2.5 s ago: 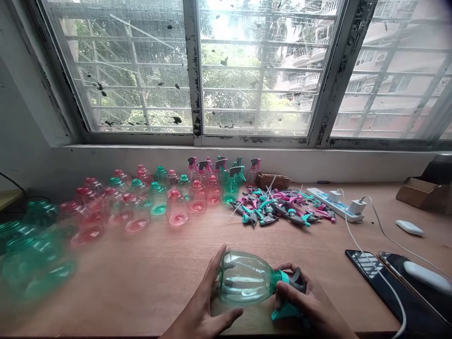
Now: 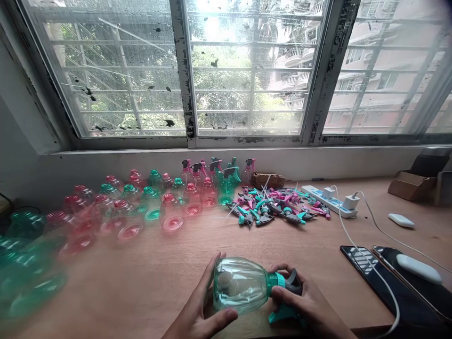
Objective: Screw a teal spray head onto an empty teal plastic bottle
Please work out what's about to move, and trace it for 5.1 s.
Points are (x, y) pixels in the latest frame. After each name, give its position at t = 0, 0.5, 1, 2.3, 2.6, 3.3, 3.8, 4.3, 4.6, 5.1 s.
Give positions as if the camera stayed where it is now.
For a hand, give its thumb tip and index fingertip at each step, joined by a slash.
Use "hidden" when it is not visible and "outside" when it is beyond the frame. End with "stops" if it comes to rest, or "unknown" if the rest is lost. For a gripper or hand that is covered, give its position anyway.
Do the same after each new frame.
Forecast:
right hand: (272, 288)/(270, 275) (273, 284)/(271, 274) (275, 278)/(274, 278) (277, 282)/(274, 277) stops

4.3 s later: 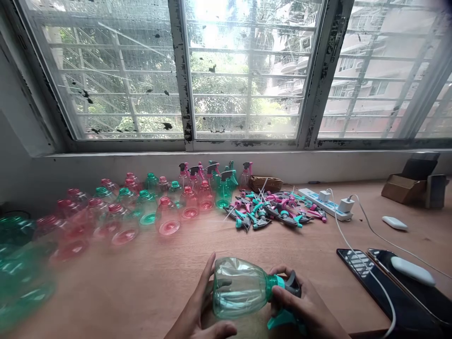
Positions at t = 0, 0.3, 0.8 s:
left hand: (227, 319)/(213, 256) (228, 309)/(215, 255) (229, 315)/(217, 256)

